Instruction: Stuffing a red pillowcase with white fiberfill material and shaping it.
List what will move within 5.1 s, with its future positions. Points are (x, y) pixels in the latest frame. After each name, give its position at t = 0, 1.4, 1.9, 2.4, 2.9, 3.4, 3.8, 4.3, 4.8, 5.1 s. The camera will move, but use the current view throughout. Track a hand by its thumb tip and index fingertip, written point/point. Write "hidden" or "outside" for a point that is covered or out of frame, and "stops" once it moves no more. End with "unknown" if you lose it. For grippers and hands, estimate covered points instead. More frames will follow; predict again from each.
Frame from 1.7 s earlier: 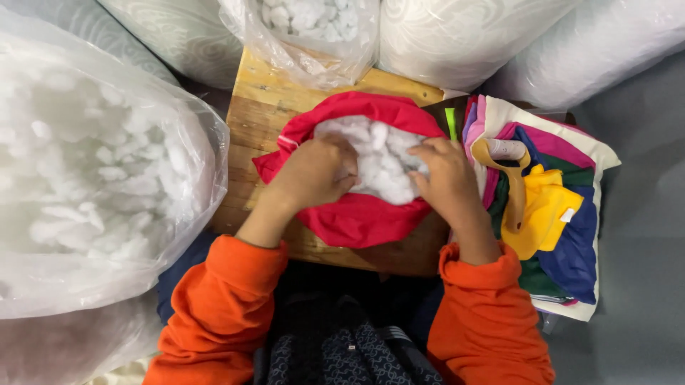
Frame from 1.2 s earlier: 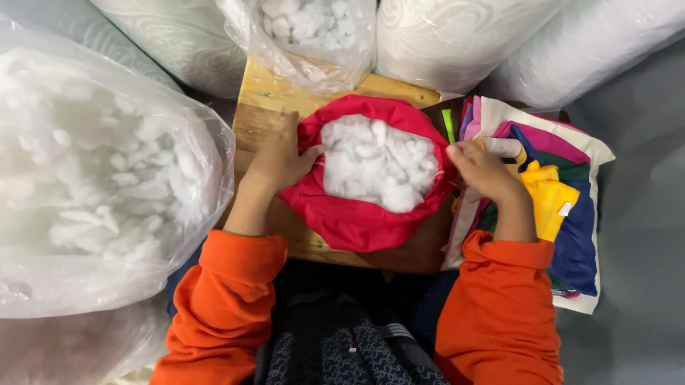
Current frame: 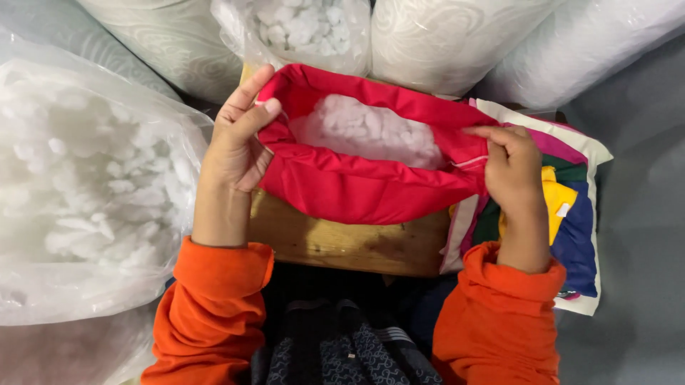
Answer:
red pillowcase: (369, 150) (369, 179) stops
handful of white fiberfill: hidden hidden (68, 128) (62, 170) (182, 149) (376, 148) (366, 142) (349, 145) (328, 127) (357, 147)
left hand: (275, 109)/(271, 71) (35, 197)/(20, 199) (44, 114)/(44, 125) (89, 169)/(57, 159) outside/(33, 211) (390, 162)/(386, 94) (381, 150)/(364, 124) (343, 145)/(334, 124) (344, 149)/(335, 120) (383, 168)/(377, 134)
right hand: (497, 147)/(468, 129) (57, 176)/outside (136, 174)/(126, 172) (110, 202)/(57, 149) (184, 145)/(178, 131) (368, 155)/(373, 137) (391, 164)/(397, 132) (425, 157)/(430, 149) (402, 189)/(399, 134) (412, 160)/(404, 148)

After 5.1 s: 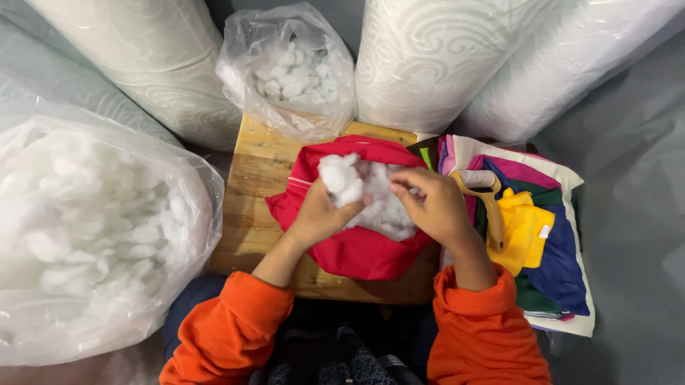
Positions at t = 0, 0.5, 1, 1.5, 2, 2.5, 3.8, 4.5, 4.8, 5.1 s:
handful of white fiberfill: (342, 180) (371, 200) (336, 182) (357, 210) (315, 175) (341, 203) (335, 170) (340, 170) (367, 190) (368, 196)
left hand: (367, 197)/(360, 167) (370, 199)/(371, 186) (334, 164)/(339, 156) (365, 198)/(364, 190) (297, 153)/(309, 148) (342, 195)/(352, 171) (321, 168)/(330, 142) (316, 156)/(322, 146) (380, 210)/(386, 183) (346, 202)/(356, 181)
right hand: (393, 189)/(385, 178) (400, 181)/(401, 174) (411, 214)/(405, 181) (380, 200)/(373, 196) (369, 179)/(367, 161) (364, 212)/(370, 151) (400, 193)/(394, 163) (413, 194)/(417, 181) (375, 216)/(370, 211) (385, 205)/(378, 190)

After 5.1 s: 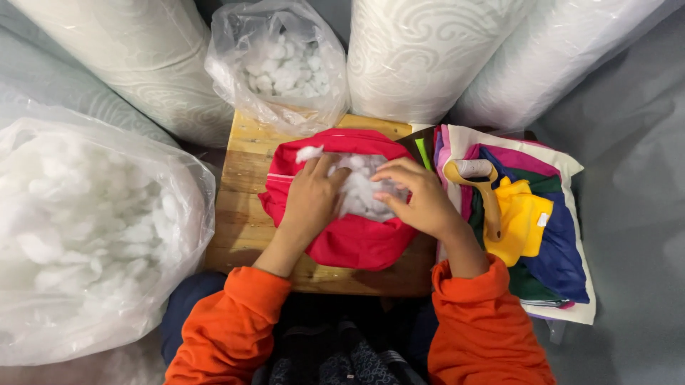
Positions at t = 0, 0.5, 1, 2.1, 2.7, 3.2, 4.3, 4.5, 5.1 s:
red pillowcase: (349, 200) (349, 200) (369, 198) (361, 176) (357, 184) (363, 174) (349, 193) (346, 201) (346, 201)
left hand: (340, 194)/(349, 172) (345, 201)/(363, 191) (303, 154)/(318, 164) (237, 148)/(235, 126) (248, 140)/(249, 123) (242, 151)/(247, 123) (344, 171)/(350, 160) (343, 188)/(352, 174) (324, 191)/(327, 182)
right hand: (377, 195)/(370, 180) (413, 183)/(401, 170) (445, 173)/(428, 182) (506, 164)/(501, 154) (486, 169)/(485, 157) (506, 170)/(495, 148) (419, 167)/(418, 152) (366, 199)/(352, 183) (365, 209)/(354, 199)

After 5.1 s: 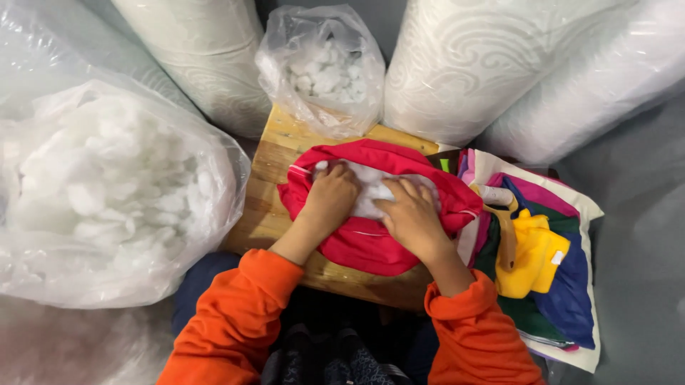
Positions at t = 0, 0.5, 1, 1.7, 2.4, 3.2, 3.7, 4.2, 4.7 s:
handful of white fiberfill: hidden hidden hidden (107, 186) (142, 169) (386, 188) (377, 187) (379, 188) (347, 176)
left hand: (349, 194)/(353, 186) (329, 152)/(317, 129) (314, 173)/(303, 144) (137, 207)/(62, 189) (163, 200)/(148, 180) (384, 170)/(383, 173) (382, 182)/(375, 173) (379, 182)/(374, 176) (355, 162)/(352, 162)
right hand: (386, 218)/(376, 207) (409, 193)/(404, 184) (357, 202)/(351, 195) (142, 184)/(99, 169) (174, 194)/(167, 197) (394, 207)/(393, 200) (378, 209)/(387, 187) (376, 200)/(395, 175) (365, 225)/(394, 157)

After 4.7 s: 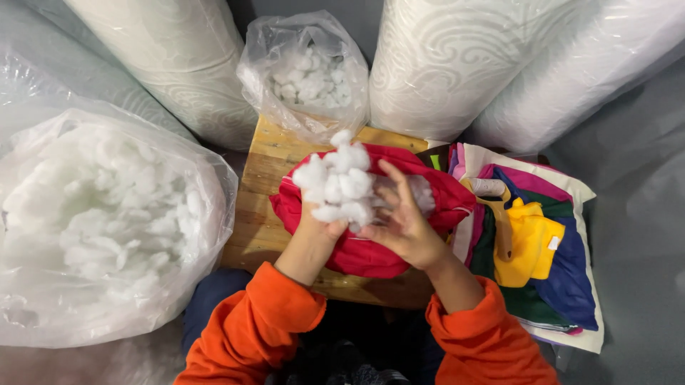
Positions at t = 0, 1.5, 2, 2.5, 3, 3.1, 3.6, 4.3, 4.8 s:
handful of white fiberfill: (338, 182) (349, 186) (343, 191) (377, 200) (380, 202) (382, 207) (388, 191) (375, 197) hidden
left hand: (345, 167)/(343, 167) (326, 173)/(313, 163) (328, 178)/(327, 172) (384, 208)/(386, 193) (383, 209)/(391, 181) (372, 231)/(389, 183) (357, 215)/(370, 176) (355, 199)/(363, 190) (308, 160)/(292, 156)
right hand: (360, 231)/(383, 160) (407, 209)/(399, 196) (378, 214)/(371, 191) (378, 218)/(387, 178) (388, 221)/(388, 191) (388, 223)/(381, 198) (393, 200)/(406, 175) (390, 210)/(391, 210) (441, 188)/(448, 169)

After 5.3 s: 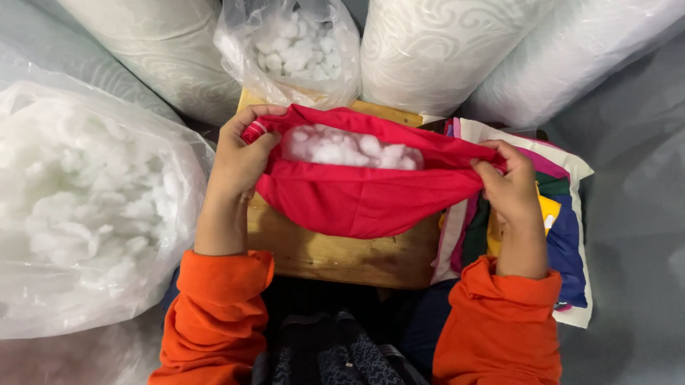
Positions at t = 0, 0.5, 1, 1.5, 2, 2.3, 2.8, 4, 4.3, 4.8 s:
red pillowcase: (364, 173) (366, 183) (359, 186) (372, 178) (378, 186) (377, 184) (369, 174) (368, 159) (356, 160) (348, 163)
left hand: (278, 136)/(285, 107) (352, 167)/(354, 162) (295, 165)/(275, 168) (238, 112)/(274, 130) (235, 136)/(223, 136) (252, 143)/(258, 144) (205, 151)/(206, 154) (261, 152)/(252, 142) (243, 156)/(223, 151) (416, 249)/(423, 243)
right hand: (475, 162)/(478, 148) (376, 192)/(369, 179) (454, 175)/(445, 179) (516, 183)/(501, 143) (529, 191)/(524, 171) (553, 214)/(528, 178) (577, 179)/(581, 181) (496, 198)/(501, 195) (441, 235)/(450, 203) (412, 241)/(413, 226)

